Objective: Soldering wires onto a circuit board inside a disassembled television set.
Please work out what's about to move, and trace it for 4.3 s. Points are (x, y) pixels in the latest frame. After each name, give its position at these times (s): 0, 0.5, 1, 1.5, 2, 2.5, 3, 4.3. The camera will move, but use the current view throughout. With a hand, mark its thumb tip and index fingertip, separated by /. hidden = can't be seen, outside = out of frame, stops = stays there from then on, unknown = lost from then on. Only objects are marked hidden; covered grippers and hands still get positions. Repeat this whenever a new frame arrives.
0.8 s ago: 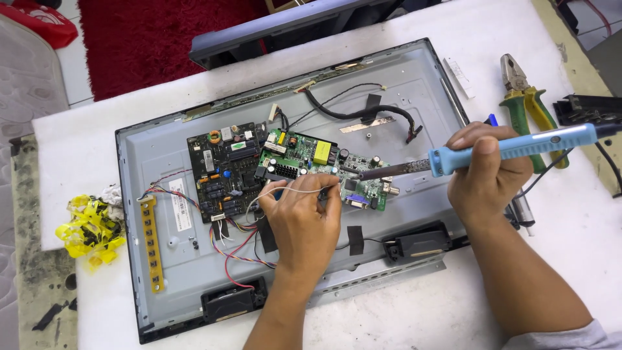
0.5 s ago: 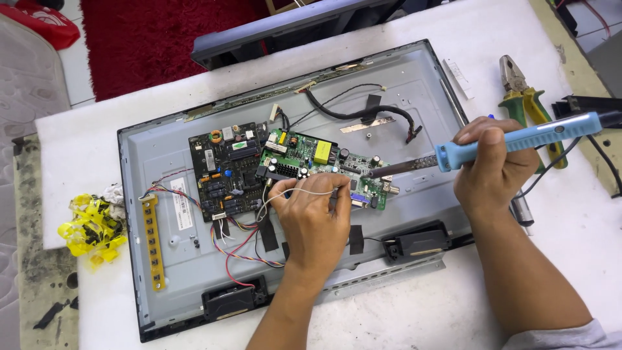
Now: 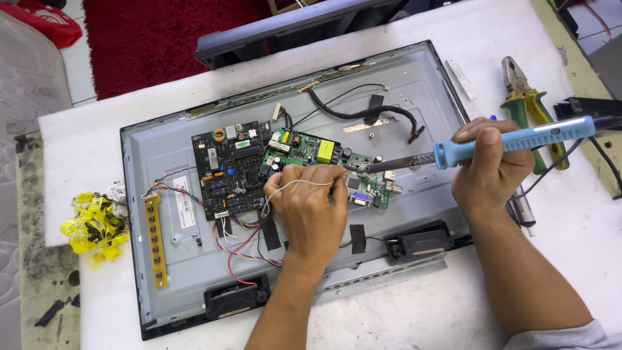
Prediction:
light blue soldering iron: (486, 149) (481, 151) (474, 154) (472, 164) (474, 169) (471, 171) (478, 175) (437, 253)
thin white wire: (296, 181) (289, 178) (285, 179) stops
left hand: (341, 174)/(345, 175) (332, 171)/(334, 171) stops
right hand: (492, 129)/(466, 142) (482, 137)/(460, 145) (475, 145)/(454, 147) (464, 152)/(455, 153) (466, 158)/(455, 157) (464, 164)/(453, 159) (474, 170)/(463, 160) (410, 261)/(412, 237)

